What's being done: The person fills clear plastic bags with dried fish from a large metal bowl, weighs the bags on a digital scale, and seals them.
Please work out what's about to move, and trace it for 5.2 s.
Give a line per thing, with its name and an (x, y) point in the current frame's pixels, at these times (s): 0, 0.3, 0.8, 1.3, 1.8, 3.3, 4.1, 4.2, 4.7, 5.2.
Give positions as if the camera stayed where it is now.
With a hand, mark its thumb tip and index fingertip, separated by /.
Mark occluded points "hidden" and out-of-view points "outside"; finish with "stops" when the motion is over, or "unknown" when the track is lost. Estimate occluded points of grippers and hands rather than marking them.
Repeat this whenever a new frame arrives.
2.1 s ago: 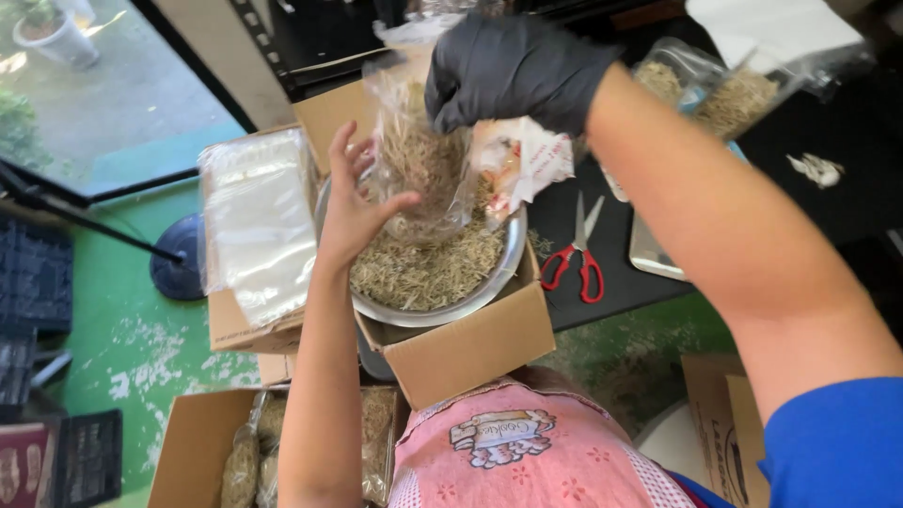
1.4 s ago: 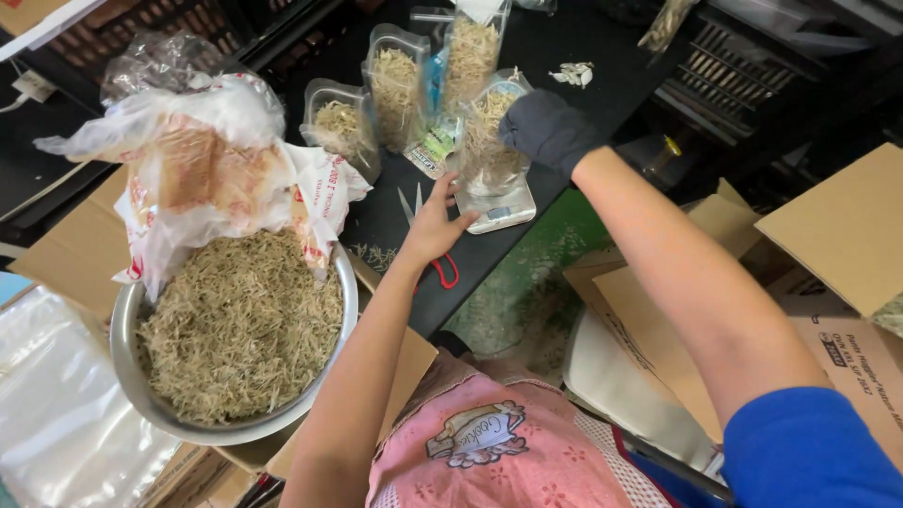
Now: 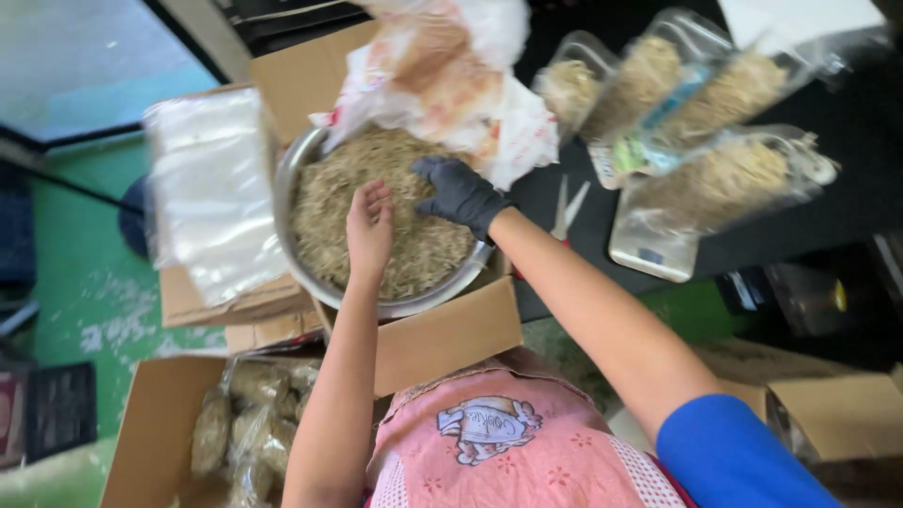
clear plastic bag of dried fish: (720, 183) (720, 183) (720, 183) (720, 183) (720, 183) (751, 176) (744, 172) stops
handful of dried fish: hidden hidden (419, 175) (434, 164) (445, 157) hidden hidden hidden hidden hidden
left hand: (386, 209)/(380, 183) (354, 223)/(344, 200) (350, 194)/(350, 176) (360, 189)/(358, 170) (392, 167)/(408, 149) (733, 126)/(726, 111) (715, 113)/(716, 116) (679, 121)/(690, 116) (392, 218)/(388, 202) (481, 199)/(487, 202)
right hand: (410, 205)/(411, 165) (401, 203)/(396, 171) (406, 179)/(415, 153) (435, 174)/(442, 143) (442, 148)/(446, 133) (773, 158)/(761, 164) (730, 147)/(767, 152) (690, 151)/(714, 159) (408, 247)/(396, 198) (524, 181)/(533, 147)

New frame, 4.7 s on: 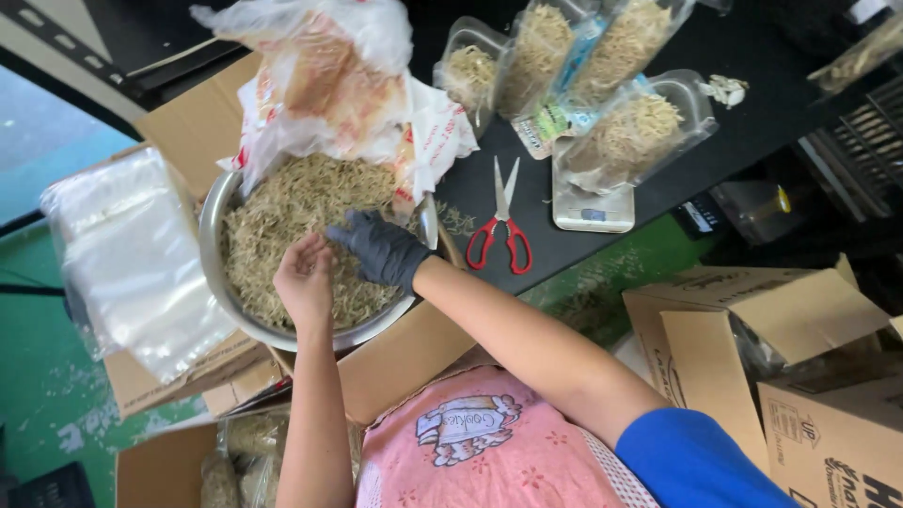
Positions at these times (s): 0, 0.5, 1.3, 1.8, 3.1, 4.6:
clear plastic bag of dried fish: (632, 137) (632, 137) (730, 66) (719, 76) (719, 76) (738, 75)
left hand: (325, 253)/(316, 237) (407, 212)/(415, 213) (677, 73)/(664, 98) (571, 80)/(592, 81) (661, 139)/(670, 143) (740, 45)/(727, 51)
right hand: (355, 273)/(328, 228) (445, 184)/(444, 149) (708, 95)/(714, 93) (576, 90)/(579, 64) (681, 143)/(681, 132) (791, 28)/(797, 10)

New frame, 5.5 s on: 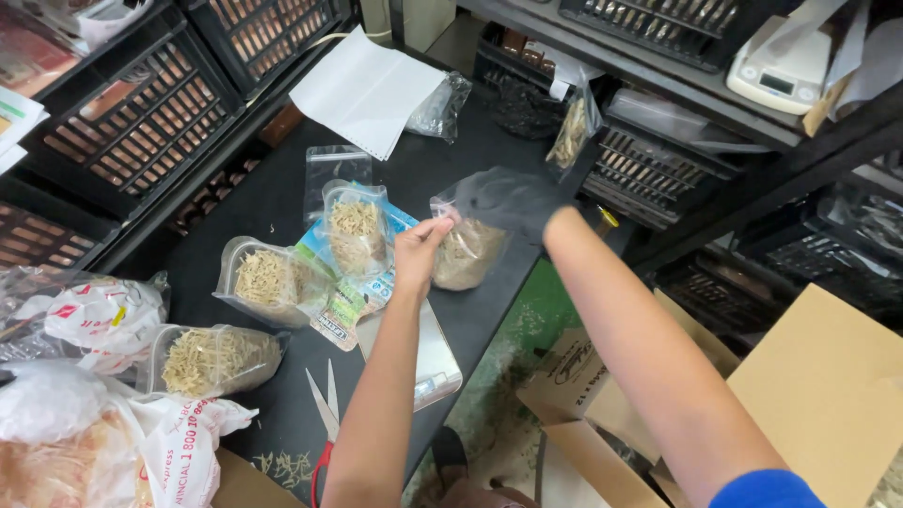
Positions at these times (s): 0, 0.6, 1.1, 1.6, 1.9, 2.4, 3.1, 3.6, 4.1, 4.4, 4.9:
clear plastic bag of dried fish: (467, 244) (475, 289) (348, 408) outside outside outside outside outside outside outside hidden
left hand: (454, 219)/(452, 213) (484, 275)/(477, 278) (288, 399)/(294, 391) outside outside outside outside outside outside outside outside
right hand: (474, 220)/(465, 207) (446, 270)/(451, 261) (273, 420)/(278, 393) outside outside outside outside outside outside outside outside

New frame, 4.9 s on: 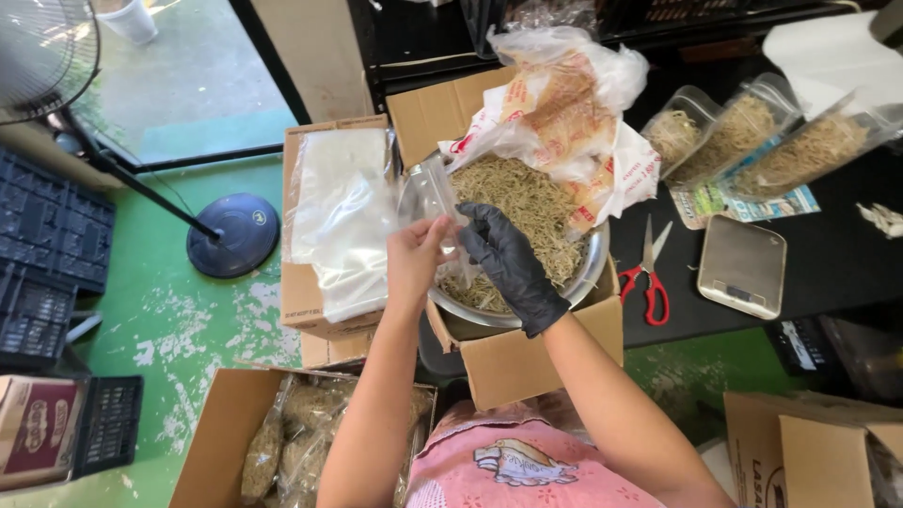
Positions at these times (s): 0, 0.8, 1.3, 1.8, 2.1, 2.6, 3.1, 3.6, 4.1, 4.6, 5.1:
clear plastic zip bag: (430, 219) (516, 186) (520, 184) (577, 196) (560, 198) (545, 204) (527, 218) (539, 224) (515, 229) (465, 190) (454, 179)
left hand: (444, 219)/(451, 217) (518, 213)/(518, 219) (540, 257)/(542, 197) (516, 185)/(493, 167) (496, 200)/(475, 178) (491, 221)/(460, 195) (465, 228)/(455, 224) (456, 215)/(462, 221) (597, 267)/(622, 190) (482, 172)/(429, 134) (478, 174)/(409, 131)
right hand: (464, 230)/(462, 206) (548, 218)/(553, 215) (574, 230)/(568, 195) (649, 185)/(637, 178) (658, 182)/(617, 171) (615, 227)/(598, 172) (596, 210)/(571, 190) (603, 239)/(589, 202) (569, 222)/(563, 212) (482, 281)/(480, 216) (489, 250)/(466, 232)

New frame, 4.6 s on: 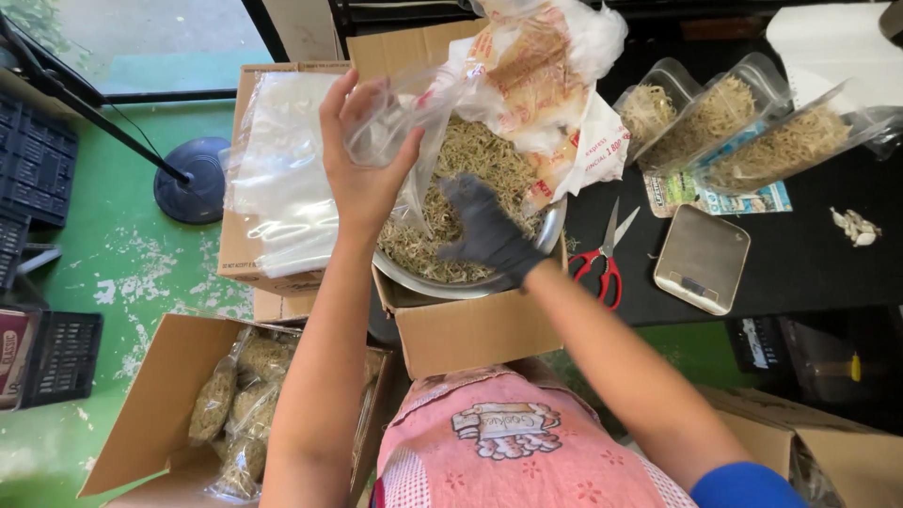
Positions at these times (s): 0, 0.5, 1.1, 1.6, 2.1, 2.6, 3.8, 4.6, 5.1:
clear plastic zip bag: (405, 148) (388, 132) (418, 173) (474, 194) (472, 202) (469, 201) (428, 185) (458, 210) (457, 211)
handful of dried fish: hidden hidden (511, 150) (509, 77) (480, 116) (479, 134) hidden hidden hidden
handful of dried fish: hidden hidden hidden hidden hidden hidden (470, 174) (480, 111) (471, 119)
left hand: (418, 128)/(354, 75) (409, 130)/(323, 68) (448, 176)/(334, 122) (518, 175)/(467, 133) (516, 171)/(474, 142) (507, 166)/(460, 111) (446, 151)/(382, 118) (502, 167)/(448, 144) (496, 169)/(450, 146)
right hand: (432, 251)/(436, 182) (447, 220)/(425, 198) (507, 179)/(507, 126) (516, 115)/(494, 66) (500, 139)/(463, 78) (486, 133)/(472, 106) (469, 204)/(469, 157) (476, 151)/(453, 89) (481, 143)/(467, 95)

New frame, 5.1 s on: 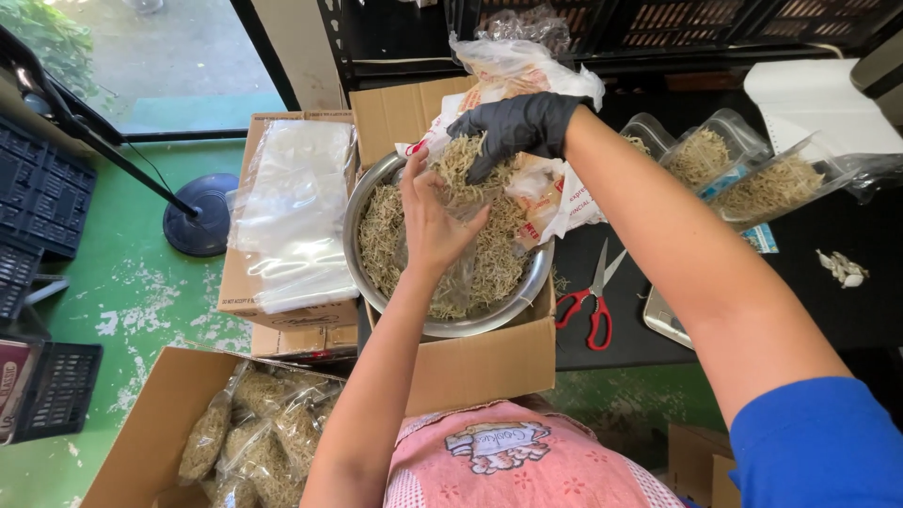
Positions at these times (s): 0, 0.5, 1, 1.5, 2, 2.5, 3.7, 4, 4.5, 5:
clear plastic zip bag: (449, 247) (454, 248) (453, 243) (439, 226) (438, 227) (434, 232) (428, 254) (417, 229) (409, 247) (426, 235)
left hand: (486, 208)/(442, 188) (492, 210)/(453, 179) (476, 208)/(439, 167) (420, 221)/(423, 199) (427, 202)/(419, 191) (439, 215)/(438, 208) (437, 243)/(438, 228) (406, 226)/(405, 212) (395, 252)/(394, 238) (418, 231)/(419, 216)
right hand: (472, 185)/(460, 140) (464, 206)/(450, 173) (454, 176)/(436, 171) (491, 282)/(486, 245) (488, 253)/(482, 218) (479, 141)/(466, 100) (442, 206)/(420, 193) (486, 187)/(460, 162) (412, 220)/(397, 169) (465, 190)/(473, 154)

